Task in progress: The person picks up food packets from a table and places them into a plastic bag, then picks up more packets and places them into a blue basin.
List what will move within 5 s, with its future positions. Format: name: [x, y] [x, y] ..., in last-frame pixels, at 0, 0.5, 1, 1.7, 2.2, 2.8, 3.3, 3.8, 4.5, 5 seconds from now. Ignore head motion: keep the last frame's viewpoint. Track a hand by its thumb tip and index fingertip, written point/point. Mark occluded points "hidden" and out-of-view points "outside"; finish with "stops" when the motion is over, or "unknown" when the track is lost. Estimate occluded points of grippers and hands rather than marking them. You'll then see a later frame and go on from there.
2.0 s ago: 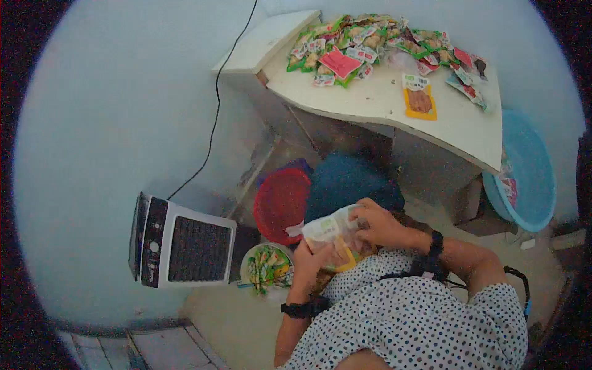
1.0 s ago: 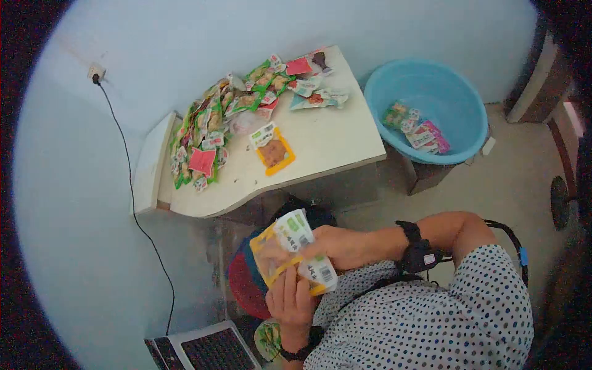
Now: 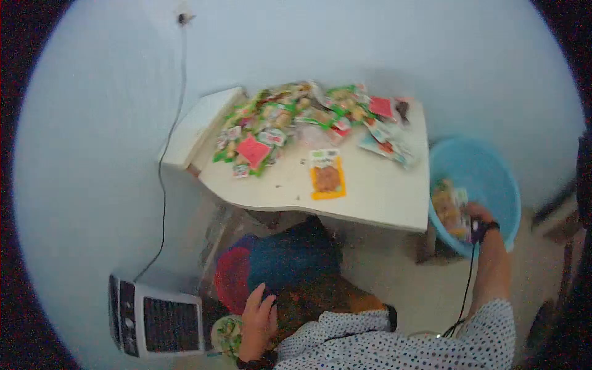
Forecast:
clear bag of yellow food packets: [451, 209] [449, 206] [442, 219] stops
clear plastic zip bag: [313, 135] [313, 135] [313, 135] [303, 132] [264, 110] [269, 307] [268, 318] [267, 314] [262, 296] [267, 307]
left hand: [273, 308]/[271, 298] [275, 299]/[272, 290] [280, 279]/[277, 274] [273, 283]/[270, 279] [275, 282]/[270, 276] [240, 330]/[246, 323] [220, 337]/[229, 334] [227, 324]/[232, 320] [242, 321]/[245, 315] [239, 331]/[244, 335]
right hand: [461, 210]/[462, 210] [451, 213]/[458, 202] [363, 147]/[362, 141] [290, 130]/[295, 123] [271, 86]/[270, 75] [273, 291]/[266, 282] [287, 289]/[290, 290] [296, 275]/[295, 280] [289, 280]/[289, 282] [290, 282]/[291, 282]

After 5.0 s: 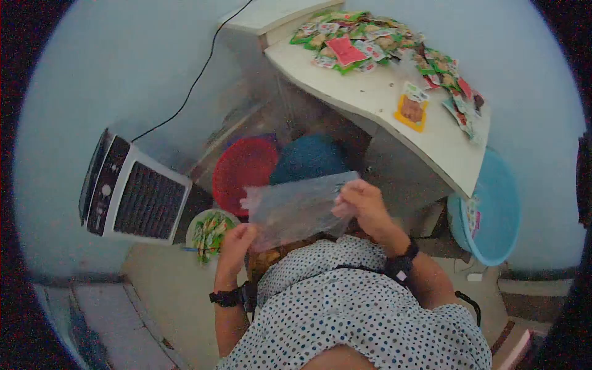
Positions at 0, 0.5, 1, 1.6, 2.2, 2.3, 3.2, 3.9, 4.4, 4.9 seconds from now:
clear plastic zip bag: [298, 209] [289, 212] [295, 196] [275, 205] [271, 207] [271, 207] [271, 208] [277, 191] [279, 188] [275, 186]
left hand: [255, 227]/[257, 234] [243, 199]/[248, 204] [262, 196]/[251, 186] [320, 216]/[305, 203] [313, 218]/[303, 202] [314, 218]/[304, 201] [304, 213]/[304, 203] [312, 218]/[309, 205] [298, 215]/[303, 204] [305, 217]/[308, 201]
right hand: [345, 189]/[343, 190] [333, 201]/[329, 204] [329, 188]/[330, 196] [312, 197]/[308, 205] [310, 205]/[307, 212] [311, 204]/[308, 210] [314, 212]/[318, 213] [324, 202]/[322, 195] [325, 200]/[319, 191] [320, 204]/[320, 197]

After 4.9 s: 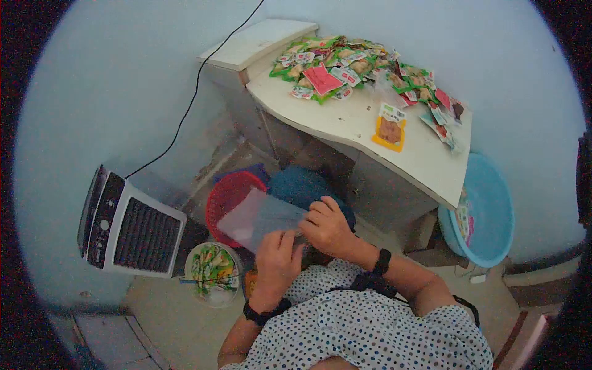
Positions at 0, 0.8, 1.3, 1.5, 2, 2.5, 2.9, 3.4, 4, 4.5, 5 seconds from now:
clear plastic zip bag: [262, 220] [263, 212] [261, 208] [268, 199] [273, 190] stops
yellow food packet: [389, 128] [389, 128] [389, 128] [389, 128] [388, 132] [383, 142] [402, 117] [414, 104] [428, 90] stops
red food packet: [323, 80] [323, 80] [323, 80] [323, 80] [323, 80] [323, 80] [323, 80] [323, 80] [317, 72] [357, 74] [435, 91]
left hand: [293, 246]/[294, 232] [295, 244]/[292, 241] [285, 231]/[285, 234] [293, 217]/[291, 218] [300, 199]/[300, 198] [300, 202]/[299, 198] [300, 203]/[299, 199] [300, 200]/[299, 197] stops
right hand: [307, 233]/[305, 226] [309, 232]/[306, 225] [324, 210]/[322, 198] [366, 152]/[372, 133] [382, 162]/[383, 136] [386, 173]/[381, 135] [414, 126]/[406, 114] [415, 62]/[412, 51] [329, 89]/[320, 78] [375, 65]/[373, 65] [443, 88]/[443, 85]

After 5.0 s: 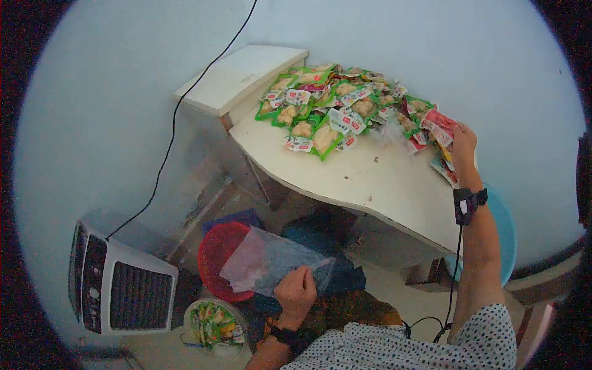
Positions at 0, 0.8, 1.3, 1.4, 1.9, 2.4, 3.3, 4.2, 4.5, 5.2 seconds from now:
clear plastic zip bag: [277, 263] [277, 261] [276, 262] [276, 263] [275, 262] [280, 266] [275, 266] [267, 258] stops
red food packet: [441, 128] [428, 146] stops
green and white food packet: [327, 138] [326, 141] [348, 168] [362, 171] [404, 164] [402, 181] [425, 181] hidden hidden hidden
green and white food packet: [325, 98] [325, 98] [325, 98] [325, 98] [325, 98] [325, 98] [325, 98] [321, 103] [319, 101] [343, 92]
right hand: [451, 126]/[450, 122] [326, 145]/[326, 127] [351, 185]/[351, 168] [365, 187]/[365, 170] [405, 175]/[409, 169] [400, 194]/[403, 181] [424, 190]/[430, 191] [336, 108]/[330, 103] [331, 106]/[322, 99] [363, 83]/[352, 74]

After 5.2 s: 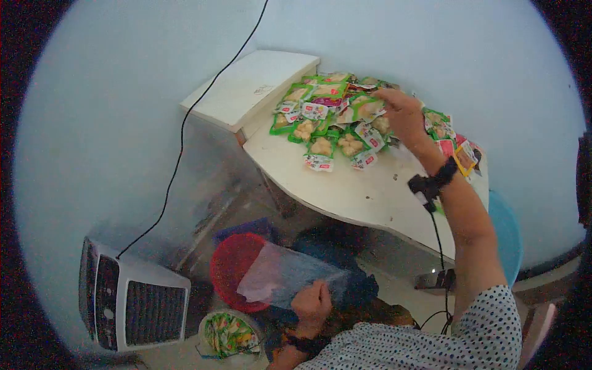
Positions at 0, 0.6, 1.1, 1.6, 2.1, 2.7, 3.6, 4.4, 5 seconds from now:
clear plastic zip bag: [291, 277] [294, 278] [293, 277] [288, 276] [292, 277] [292, 279] [302, 284] [294, 276] [284, 276]
green and white food packet: [364, 108] [458, 181] [442, 201] stops
green and white food packet: [326, 91] [326, 91] [326, 91] [326, 91] [322, 96] [375, 87] [464, 185] [456, 190] [456, 190]
left hand: [323, 286]/[322, 283] [326, 284]/[324, 283] [326, 285]/[325, 284] [321, 285]/[320, 282] [325, 284]/[322, 282] [322, 285]/[321, 288] [327, 286]/[325, 284] [324, 284]/[324, 285] [311, 291]/[309, 285]
right hand: [387, 101]/[376, 91] [465, 182]/[462, 171] [411, 146]/[410, 132] [333, 101]/[329, 88] [331, 106]/[335, 98] [388, 97]/[394, 85] [472, 203]/[480, 190] [409, 121]/[407, 113] [305, 98]/[291, 92]

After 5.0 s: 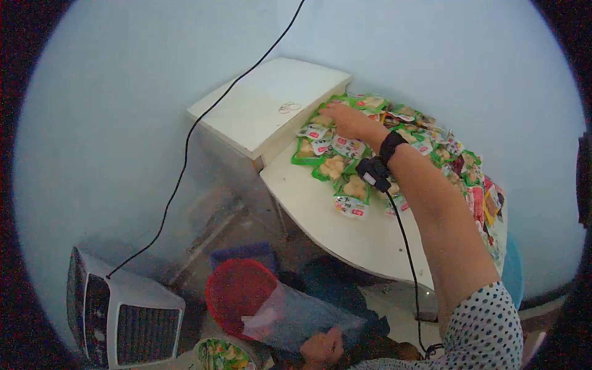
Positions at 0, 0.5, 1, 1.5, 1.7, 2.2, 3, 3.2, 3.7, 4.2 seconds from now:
clear plastic zip bag: [302, 320] [301, 319] [303, 322] [321, 361] outside [333, 366] [331, 369] [332, 369] [351, 365] [333, 369]
green and white food packet: [320, 121] [323, 121] [393, 178] [414, 360] outside [382, 367] [373, 357] [376, 358] [362, 365] [329, 356]
left hand: [330, 334]/[329, 329] [334, 334]/[332, 331] [336, 332]/[335, 332] [340, 360]/[338, 358] outside [370, 365]/[366, 360] [365, 368]/[364, 365] outside/[368, 366] outside/[391, 367] outside/[386, 365]
right hand: [337, 123]/[320, 113] [337, 124]/[323, 118] [397, 185]/[389, 173] [416, 367]/[412, 363] outside [388, 369]/[378, 369] [390, 365]/[384, 358] [391, 365]/[385, 359] outside/[380, 365] [358, 362]/[355, 352]

